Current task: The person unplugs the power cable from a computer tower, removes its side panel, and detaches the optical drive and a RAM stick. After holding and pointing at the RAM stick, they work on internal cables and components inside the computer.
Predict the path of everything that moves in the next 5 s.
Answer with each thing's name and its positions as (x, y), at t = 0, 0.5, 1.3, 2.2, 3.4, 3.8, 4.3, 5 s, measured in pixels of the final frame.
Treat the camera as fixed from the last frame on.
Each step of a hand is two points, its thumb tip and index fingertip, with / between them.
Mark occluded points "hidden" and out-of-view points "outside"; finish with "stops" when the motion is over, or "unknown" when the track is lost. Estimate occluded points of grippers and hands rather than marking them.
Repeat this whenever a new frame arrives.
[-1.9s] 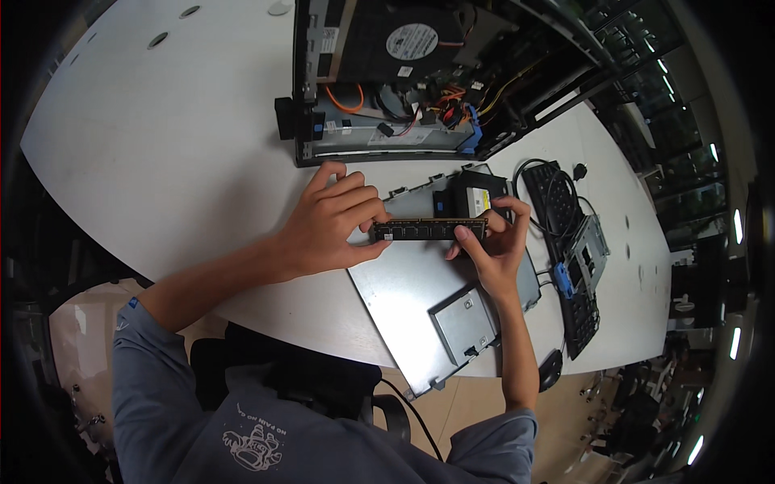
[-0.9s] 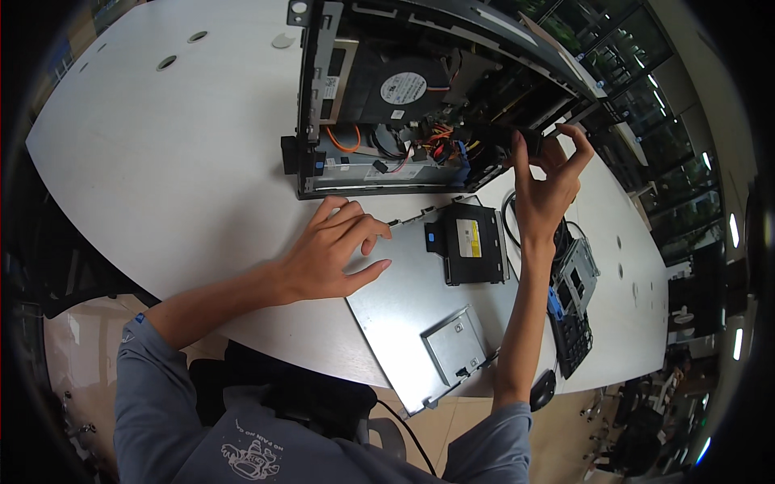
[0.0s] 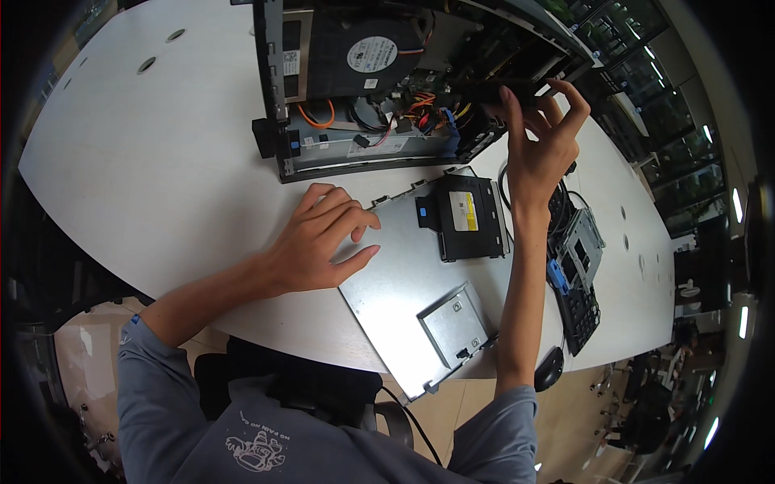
black RAM stick: (494, 91) (500, 62) (493, 53) (457, 102) hidden hidden hidden hidden
left hand: (368, 247)/(373, 234) (374, 251)/(375, 241) (375, 254)/(371, 250) unknown
right hand: (508, 90)/(549, 82) (506, 59)/(530, 47) (487, 61)/(516, 43) (478, 85)/(498, 75) (514, 41)/outside (509, 31)/outside (528, 27)/outside (521, 29)/outside

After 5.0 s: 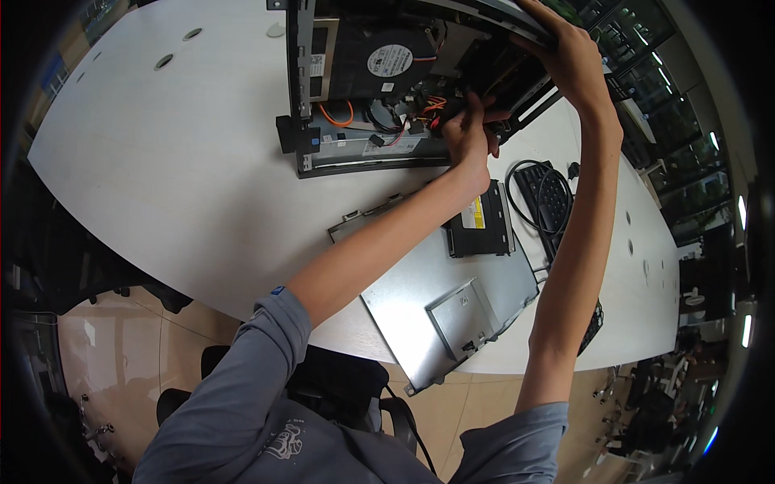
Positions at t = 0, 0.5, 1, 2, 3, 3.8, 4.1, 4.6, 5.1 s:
left hand: (471, 89)/(494, 103) (464, 90)/(486, 97) (465, 91)/(490, 104) (464, 95)/(488, 114) (461, 94)/(485, 112) (460, 93)/(487, 110) (460, 93)/(486, 110) (436, 210)/(427, 223) (245, 89)/(260, 107)
right hand: (525, 39)/outside (527, 38)/outside (525, 41)/outside (529, 37)/outside (530, 42)/outside (531, 39)/outside (531, 42)/outside (521, 71)/(560, 51) (464, 106)/(486, 85)

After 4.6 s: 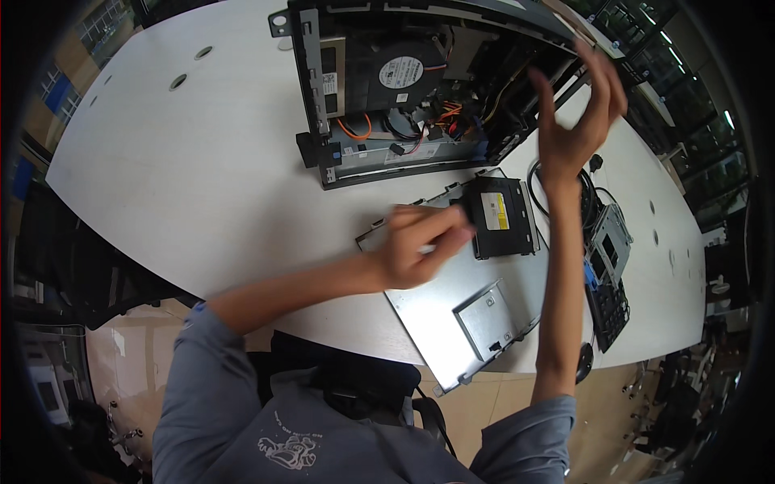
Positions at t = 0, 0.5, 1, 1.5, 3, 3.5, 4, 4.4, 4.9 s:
left hand: (460, 218)/(453, 231) (265, 105)/(281, 122) (270, 107)/(286, 122) (268, 106)/(284, 123) (276, 109)/(286, 128) (278, 127)/(286, 113) (296, 129)/(310, 124) (301, 132)/(316, 118) (300, 130)/(314, 115)
right hand: (536, 71)/(573, 49) (484, 108)/(503, 86) (483, 107)/(507, 87) (487, 99)/(507, 34) (511, 206)/(511, 195) (500, 212)/(504, 202) (512, 182)/(499, 168) (541, 106)/(504, 89) (530, 115)/(496, 98)

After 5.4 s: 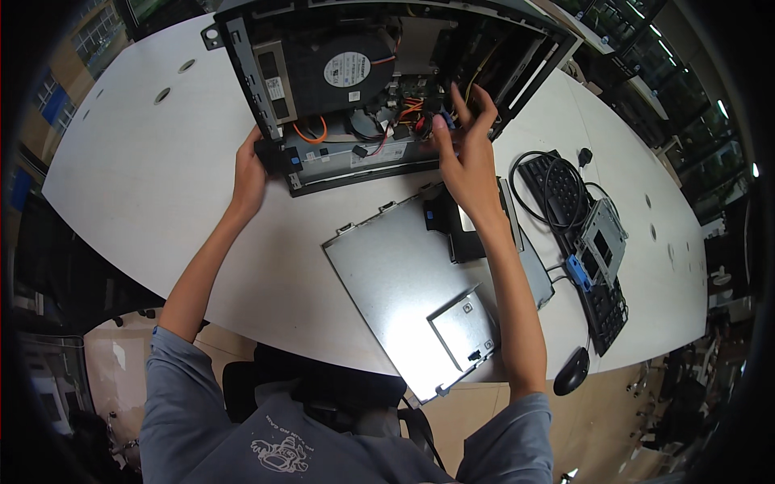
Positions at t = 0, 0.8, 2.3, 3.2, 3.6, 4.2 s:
left hand: (269, 139)/(280, 120) (271, 140)/(281, 119) (267, 141)/(279, 123) (270, 143)/(282, 126) (263, 135)/(280, 133) (251, 134)/(263, 141)
right hand: (442, 117)/(473, 90) (441, 137)/(465, 93) (445, 134)/(458, 103) (452, 136)/(451, 121) (512, 196)/(512, 170) (589, 202)/(612, 192)

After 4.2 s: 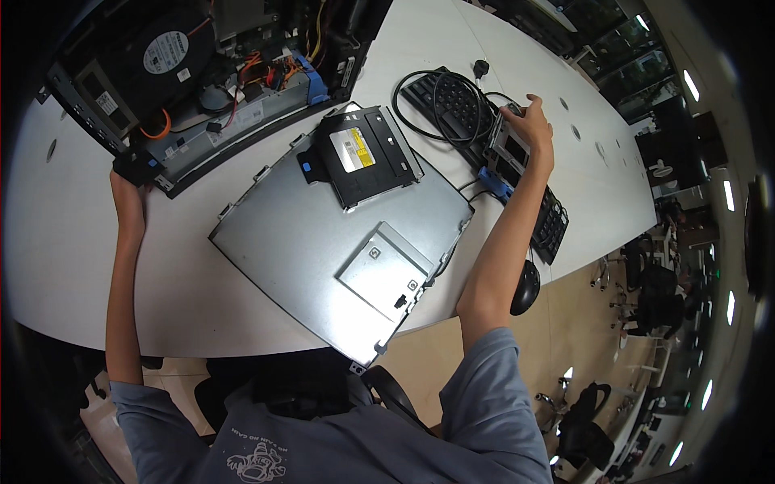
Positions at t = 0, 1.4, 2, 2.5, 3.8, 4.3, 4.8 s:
metal drive cage with blue latch: (511, 148) (400, 51) (172, 29) (162, 39) (171, 31) (145, 24) hidden
left hand: (127, 152)/(141, 154) (143, 156)/(151, 133) (142, 139)/(155, 127) (143, 136)/(159, 126) (124, 152)/(122, 141) (276, 67)/(242, 52) (293, 30)/(263, 46)
right hand: (497, 113)/(521, 99) outside outside outside outside outside outside

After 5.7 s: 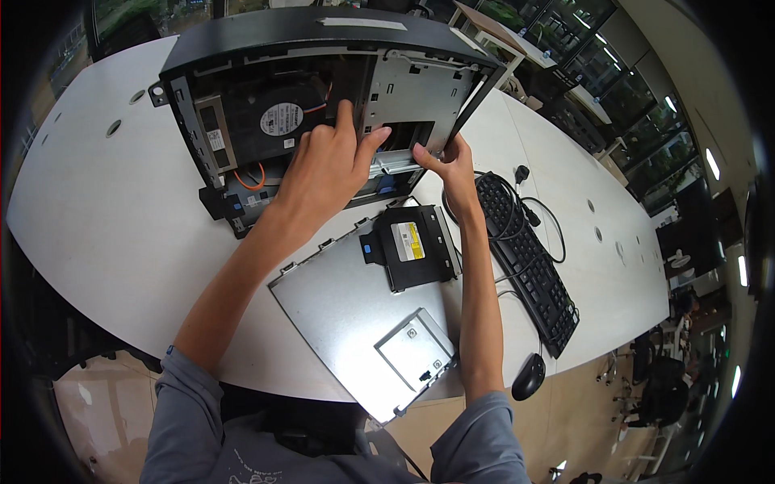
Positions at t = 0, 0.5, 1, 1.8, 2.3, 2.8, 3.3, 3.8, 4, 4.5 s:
left hand: (381, 130)/(349, 131) (381, 130)/(342, 115) (382, 131)/(343, 117) (367, 134)/(343, 113) (376, 136)/(344, 112) (375, 128)/(339, 121) (372, 132)/(334, 116) (368, 137)/(335, 123) (364, 136)/(334, 130) (354, 140)/(331, 136)
right hand: (409, 149)/(422, 125) (410, 149)/(420, 128) (409, 147)/(421, 129) (410, 133)/(421, 128) (418, 129)/(427, 125) (416, 132)/(443, 106) (430, 122)/(486, 95) (426, 128)/(466, 101) (426, 129)/(463, 107) (421, 127)/(451, 116)

